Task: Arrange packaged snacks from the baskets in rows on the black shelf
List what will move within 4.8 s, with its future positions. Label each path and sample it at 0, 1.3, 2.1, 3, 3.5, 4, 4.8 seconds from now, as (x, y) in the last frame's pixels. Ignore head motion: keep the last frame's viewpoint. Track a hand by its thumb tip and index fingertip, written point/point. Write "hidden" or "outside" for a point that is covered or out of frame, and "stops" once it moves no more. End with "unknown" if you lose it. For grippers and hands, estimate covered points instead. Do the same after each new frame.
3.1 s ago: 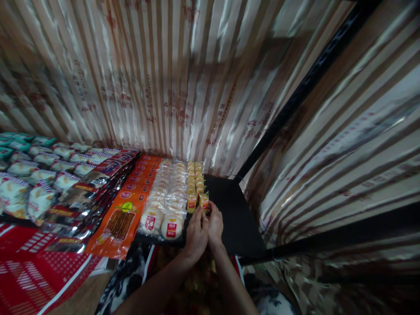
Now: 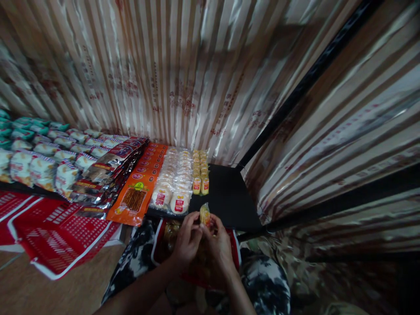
small yellow snack packet: (205, 215) (196, 193) stops
small yellow snack packet: hidden hidden hidden hidden hidden (208, 231) (212, 201)
left hand: (199, 228)/(199, 214) (204, 211)/(204, 201) (204, 212)/(203, 199) (189, 245)/(193, 245) (193, 235)/(194, 233) (206, 234)/(203, 228) (208, 222)/(211, 206)
right hand: (204, 225)/(207, 216) (204, 204)/(203, 194) (206, 194)/(206, 191) (203, 249)/(199, 248) (207, 247)/(205, 233) (219, 232)/(219, 223) (215, 202)/(218, 192)

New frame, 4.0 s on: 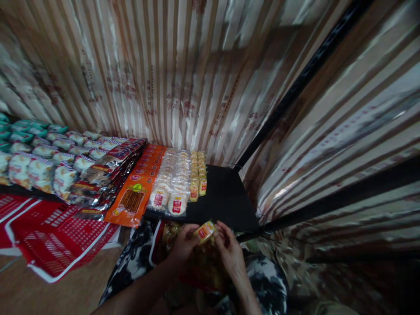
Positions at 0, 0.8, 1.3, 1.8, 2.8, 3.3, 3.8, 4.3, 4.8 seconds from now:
small yellow snack packet: (205, 232) (210, 201) (206, 191) (204, 190) stops
small yellow snack packet: hidden hidden hidden hidden hidden hidden hidden (180, 237) (197, 225)
left hand: (203, 235)/(200, 229) (205, 223)/(209, 207) (204, 215)/(206, 199) (202, 216)/(204, 198) (193, 252)/(201, 247) (168, 241)/(167, 233) (170, 240)/(172, 237) (170, 236)/(176, 237) (189, 227)/(194, 218)
right hand: (216, 233)/(216, 223) (212, 202)/(215, 192) (208, 194)/(210, 184) (205, 194)/(205, 187) (210, 273)/(207, 265) (175, 241)/(171, 238) (181, 241)/(176, 237) (184, 241)/(184, 231) (193, 235)/(198, 224)

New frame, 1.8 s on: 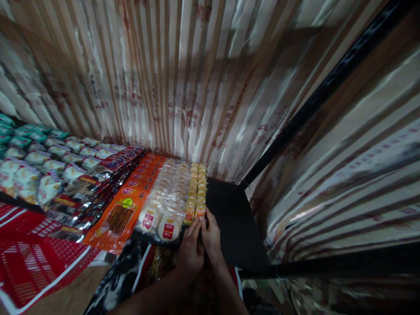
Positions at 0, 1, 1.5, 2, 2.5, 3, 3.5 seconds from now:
small yellow snack packet: hidden hidden hidden hidden (169, 268) (190, 256) (194, 224)
left hand: (197, 245)/(201, 222) (182, 294)/(192, 287) (155, 273)/(156, 260) (157, 270)/(161, 266) (155, 269)/(162, 271) (176, 264)/(184, 252) (186, 251)/(187, 231)
right hand: (202, 218)/(203, 207) outside (163, 273)/(159, 267) (170, 274)/(165, 268) (172, 278)/(173, 262) (183, 273)/(190, 256) (190, 234)/(196, 225)

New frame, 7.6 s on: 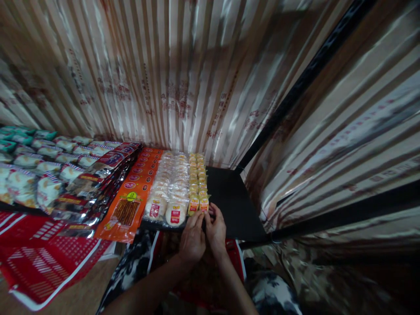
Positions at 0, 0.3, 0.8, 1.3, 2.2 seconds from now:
left hand: (198, 232)/(204, 215) (197, 235)/(205, 219) (187, 267)/(193, 268) (193, 277)/(196, 279) (222, 255)/(227, 253)
right hand: (207, 212)/(209, 205) (209, 213)/(211, 207) (210, 259)/(208, 259) (216, 262)/(208, 253) (228, 254)/(228, 250)

